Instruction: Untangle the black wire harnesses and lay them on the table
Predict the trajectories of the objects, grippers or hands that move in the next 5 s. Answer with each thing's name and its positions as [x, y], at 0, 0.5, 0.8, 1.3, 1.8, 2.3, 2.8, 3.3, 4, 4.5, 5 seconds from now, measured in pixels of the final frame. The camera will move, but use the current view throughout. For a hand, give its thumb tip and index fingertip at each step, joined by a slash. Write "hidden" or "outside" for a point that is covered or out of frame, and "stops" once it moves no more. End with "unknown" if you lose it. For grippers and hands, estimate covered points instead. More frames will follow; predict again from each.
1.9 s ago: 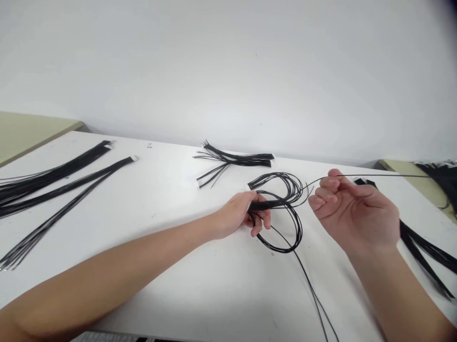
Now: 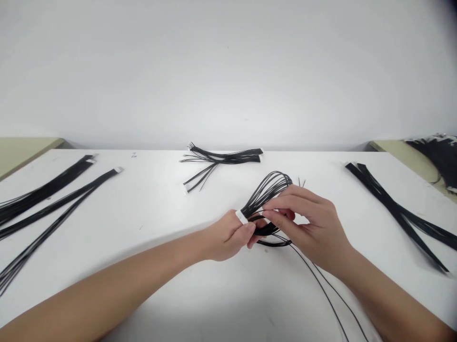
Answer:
black wire harness with white connectors: [266, 207] [262, 207] [264, 208] [257, 190] [261, 197] [263, 200] [261, 197] [261, 199] [267, 215] [270, 210] [268, 208]
left hand: [256, 222]/[251, 248] [259, 224]/[249, 247] [255, 210]/[254, 238] [239, 189]/[247, 201] [244, 191]/[249, 204] [246, 193]/[255, 208] [244, 192]/[252, 206] [244, 195]/[251, 206] [255, 208]/[258, 234] [255, 218]/[251, 242] [253, 220]/[249, 244]
right hand: [273, 212]/[266, 215] [269, 211]/[261, 221] [276, 200]/[270, 199] [266, 202]/[264, 196] [264, 202]/[269, 210] [263, 206]/[257, 207] [267, 204]/[271, 211] [328, 172]/[317, 174] [287, 194]/[287, 196] [290, 197]/[294, 205] [286, 206]/[288, 211]

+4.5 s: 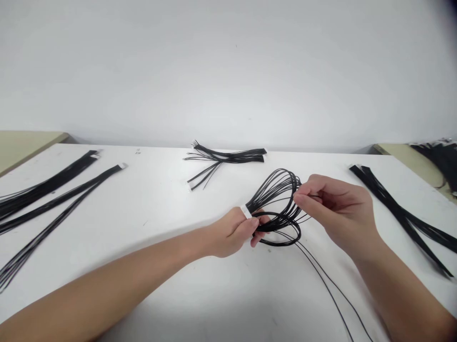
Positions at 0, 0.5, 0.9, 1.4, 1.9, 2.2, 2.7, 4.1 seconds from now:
right hand: [297, 196]/[301, 204] [293, 204]/[295, 210] [295, 208]/[298, 215] [290, 207]/[293, 213] [291, 205]/[294, 211] [290, 203]/[294, 211] [289, 205]/[291, 211] [289, 200]/[291, 209]

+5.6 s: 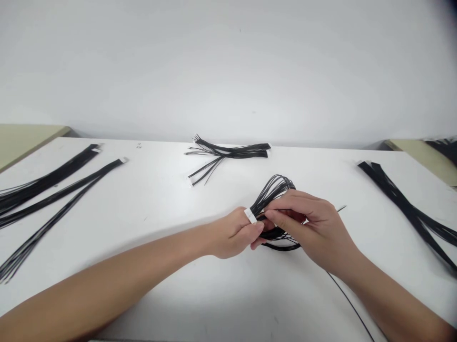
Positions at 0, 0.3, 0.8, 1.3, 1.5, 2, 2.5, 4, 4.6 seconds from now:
black wire harness with white connectors: [274, 209] [274, 208] [275, 208] [269, 196] [263, 188] [264, 189] [265, 191] [282, 210] [282, 210]
left hand: [266, 222]/[253, 245] [268, 222]/[253, 246] [267, 219]/[253, 246] [249, 189]/[255, 207] [243, 183]/[251, 194] [243, 182]/[254, 194] [245, 185]/[256, 196] [265, 212]/[262, 240] [263, 213]/[262, 242]
right hand: [272, 213]/[267, 222] [272, 213]/[264, 224] [274, 216]/[263, 224] [302, 180]/[303, 181] [286, 193]/[293, 196] [272, 210]/[269, 213] [294, 192]/[293, 194] [304, 207]/[300, 217] [307, 209]/[304, 221]

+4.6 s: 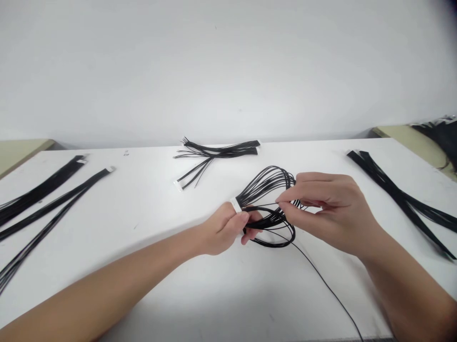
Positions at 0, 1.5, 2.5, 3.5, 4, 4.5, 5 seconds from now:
black wire harness with white connectors: [268, 207] [261, 211] [262, 212] [261, 200] [251, 188] [253, 192] [261, 206]
left hand: [251, 212]/[252, 241] [254, 214]/[250, 245] [255, 216]/[248, 246] [241, 191]/[249, 212] [230, 182]/[240, 192] [232, 184]/[244, 197] [243, 188]/[258, 204]
right hand: [292, 204]/[289, 216] [264, 203]/[262, 212] [261, 209]/[258, 216] [283, 177]/[284, 169] [267, 206]/[275, 211] [295, 186]/[290, 190] [334, 154]/[322, 160]

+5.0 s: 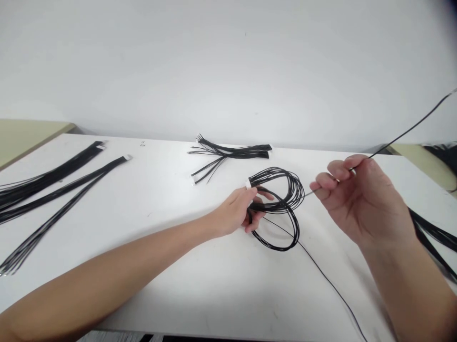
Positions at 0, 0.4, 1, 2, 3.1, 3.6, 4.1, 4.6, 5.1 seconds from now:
black wire harness with white connectors: [276, 205] [271, 200] [269, 208] [269, 208] [268, 219] [268, 197] [257, 184] [260, 185] [272, 204]
left hand: [257, 187]/[270, 203] [251, 175]/[259, 188] [252, 179]/[272, 187] [257, 183]/[250, 223] [267, 191]/[252, 228] [248, 173]/[268, 185] [236, 171]/[251, 167] [237, 172]/[253, 170] [251, 179]/[271, 189]
right hand: [357, 162]/[343, 167] [304, 190]/[301, 192] [289, 197]/[287, 201] [282, 194]/[282, 199] [278, 200]/[274, 202] [301, 184]/[297, 182] [270, 218]/[275, 214] [302, 188]/[304, 188] [326, 168]/[325, 163]

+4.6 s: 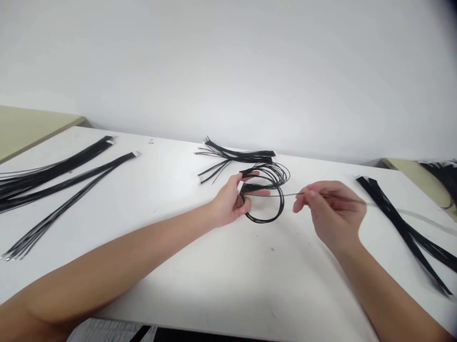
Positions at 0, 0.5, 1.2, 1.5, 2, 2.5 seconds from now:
black wire harness with white connectors: [264, 189] [275, 207] [280, 205] [278, 205] [278, 213] [275, 220]
left hand: [243, 175]/[258, 175] [256, 183]/[274, 194] [260, 194]/[275, 200] [260, 193]/[275, 200] [264, 199]/[267, 217] [266, 197]/[273, 213]
right hand: [305, 194]/[307, 194] [328, 176]/[328, 172] [303, 209]/[308, 214] [301, 207]/[306, 213] [286, 205]/[284, 207] [279, 205]/[280, 198]

